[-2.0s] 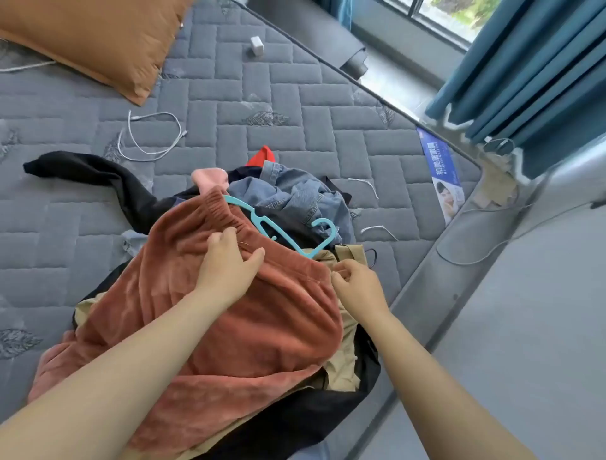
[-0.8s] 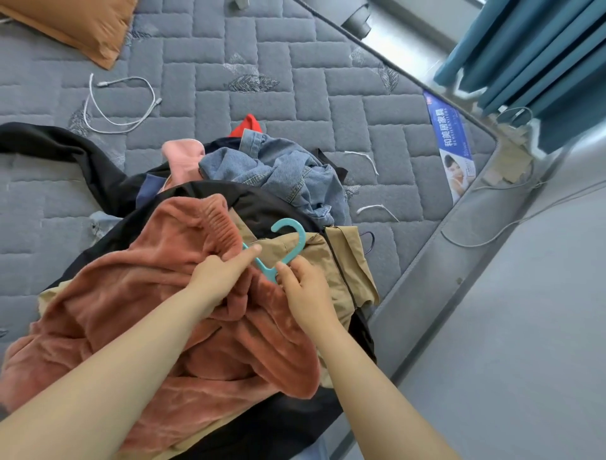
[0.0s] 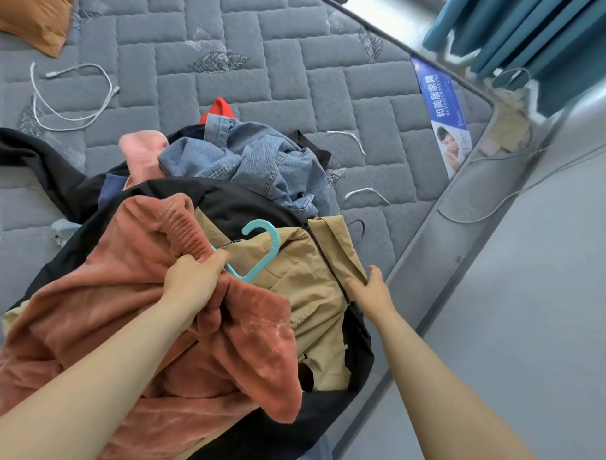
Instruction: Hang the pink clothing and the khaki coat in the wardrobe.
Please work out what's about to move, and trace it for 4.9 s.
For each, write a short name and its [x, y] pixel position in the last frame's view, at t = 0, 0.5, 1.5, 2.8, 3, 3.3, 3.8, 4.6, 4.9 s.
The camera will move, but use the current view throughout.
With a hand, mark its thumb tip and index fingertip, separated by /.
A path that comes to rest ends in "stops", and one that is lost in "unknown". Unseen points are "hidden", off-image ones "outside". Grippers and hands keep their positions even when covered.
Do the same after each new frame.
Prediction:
pink fleece pants on blue hanger: [170, 337] [183, 343] outside hidden hidden hidden hidden hidden hidden
khaki and black coat on hanger: [317, 322] [328, 336] hidden hidden hidden hidden hidden hidden hidden
left hand: [221, 248]/[209, 264] [238, 257]/[216, 270] outside unknown
right hand: [347, 279]/[370, 267] [344, 282]/[362, 297] [5, 371]/outside unknown

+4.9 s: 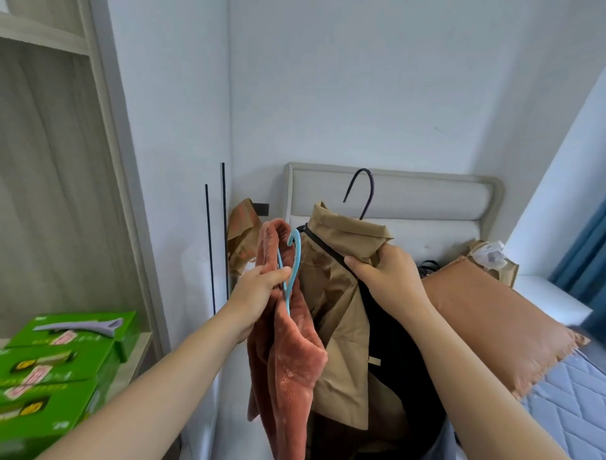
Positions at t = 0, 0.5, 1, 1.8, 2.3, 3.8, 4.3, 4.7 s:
pink fleece pants on blue hanger: [287, 356] [294, 283] [287, 253] [319, 258] [323, 268] [243, 301] [240, 292] [236, 296]
khaki and black coat on hanger: [360, 346] [342, 268] [323, 240] [353, 263] [348, 295] [290, 263] stops
white wardrobe door with black handle: [212, 171] [212, 171] [212, 171] [212, 171] [212, 171] [212, 171] [239, 178] [241, 176]
left hand: [287, 266]/[293, 273] [293, 226]/[298, 231] [287, 216]/[291, 218] [322, 230]/[323, 233] [324, 243]/[326, 244] [231, 270]/[237, 268] [230, 265]/[234, 262] [225, 261]/[227, 263]
right hand: [348, 255]/[355, 261] [337, 215]/[342, 222] [320, 202]/[324, 205] [360, 230]/[364, 234] [368, 263]/[367, 261] [229, 229]/[224, 230] [215, 221]/[208, 217] [221, 222]/[218, 218]

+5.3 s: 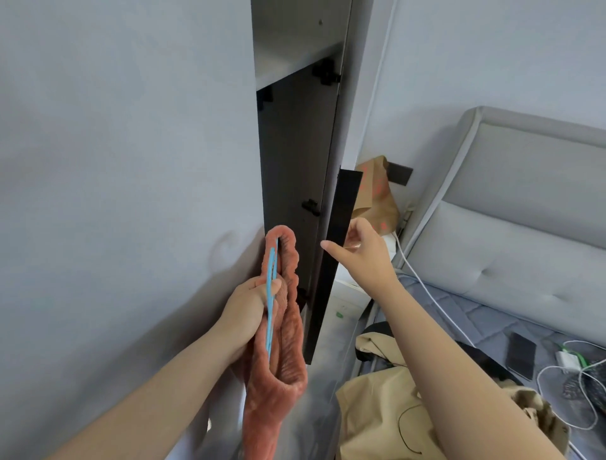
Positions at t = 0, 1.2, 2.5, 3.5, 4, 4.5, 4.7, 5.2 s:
pink fleece pants on blue hanger: [275, 365] [351, 295] [346, 278] [315, 224] [289, 202] [275, 201] [272, 197] [266, 194]
white wardrobe door with black handle: [346, 166] [414, 157] [387, 119] stops
left hand: [278, 278]/[288, 283] [348, 232]/[355, 244] [337, 206]/[323, 214] [280, 192]/[263, 188] [272, 178]/[251, 167] [264, 180]/[244, 170] stops
right hand: [322, 241]/[344, 241] [438, 221]/[446, 212] [349, 251]/[353, 252] [315, 181]/[316, 187] [278, 141]/[274, 147] [252, 138]/[253, 141] [254, 133]/[252, 133] [250, 138]/[246, 136]

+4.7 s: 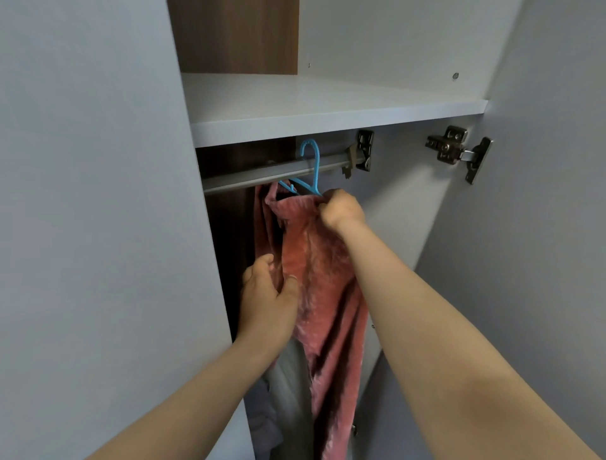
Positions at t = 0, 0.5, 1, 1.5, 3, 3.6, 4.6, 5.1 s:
pink fleece pants on blue hanger: [317, 289] [313, 286] [317, 288] [325, 428] stops
left hand: [290, 272]/[272, 250] [289, 275]/[276, 252] [301, 295]/[297, 276] [309, 371]/[319, 344] unknown
right hand: [324, 203]/[325, 201] [316, 207]/[317, 203] [334, 223]/[343, 213] [387, 384]/[398, 364] unknown

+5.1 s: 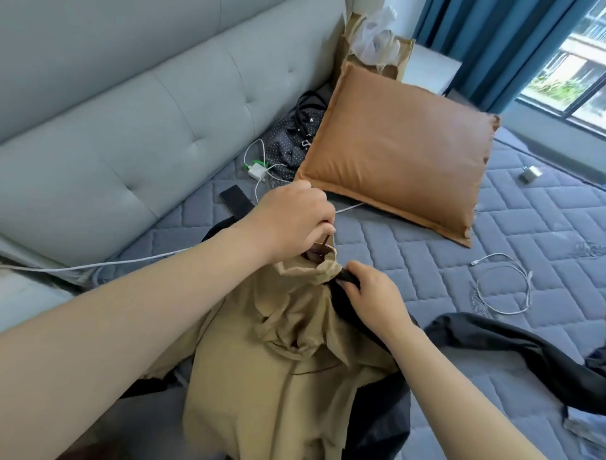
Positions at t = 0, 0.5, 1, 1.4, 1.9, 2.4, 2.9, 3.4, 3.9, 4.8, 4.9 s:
khaki and black coat on hanger: [289, 370] [363, 419] outside hidden hidden hidden hidden hidden outside outside outside
left hand: [340, 223]/[331, 223] [538, 119]/[501, 130] unknown
right hand: [342, 276]/[347, 281] [470, 280]/[486, 291] unknown

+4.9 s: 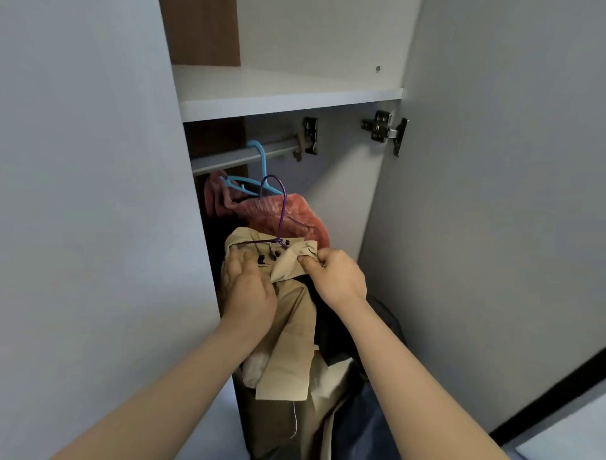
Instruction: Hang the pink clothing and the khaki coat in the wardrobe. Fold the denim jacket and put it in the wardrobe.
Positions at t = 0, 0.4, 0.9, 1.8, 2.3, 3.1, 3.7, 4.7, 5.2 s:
khaki and black coat on hanger: [308, 356] [296, 320] [289, 297] [286, 289] [287, 286] [150, 386] [150, 386] hidden hidden
left hand: [261, 272]/[248, 247] [253, 259]/[232, 236] [254, 244]/[225, 220] [250, 267]/[232, 252] [258, 265]/[243, 245] [282, 320]/[288, 286] outside/[502, 415] unknown
right hand: [302, 253]/[314, 275] [288, 222]/[296, 240] [274, 200]/[276, 204] [265, 195]/[268, 200] [283, 225]/[283, 218] [359, 329]/[358, 306] outside unknown

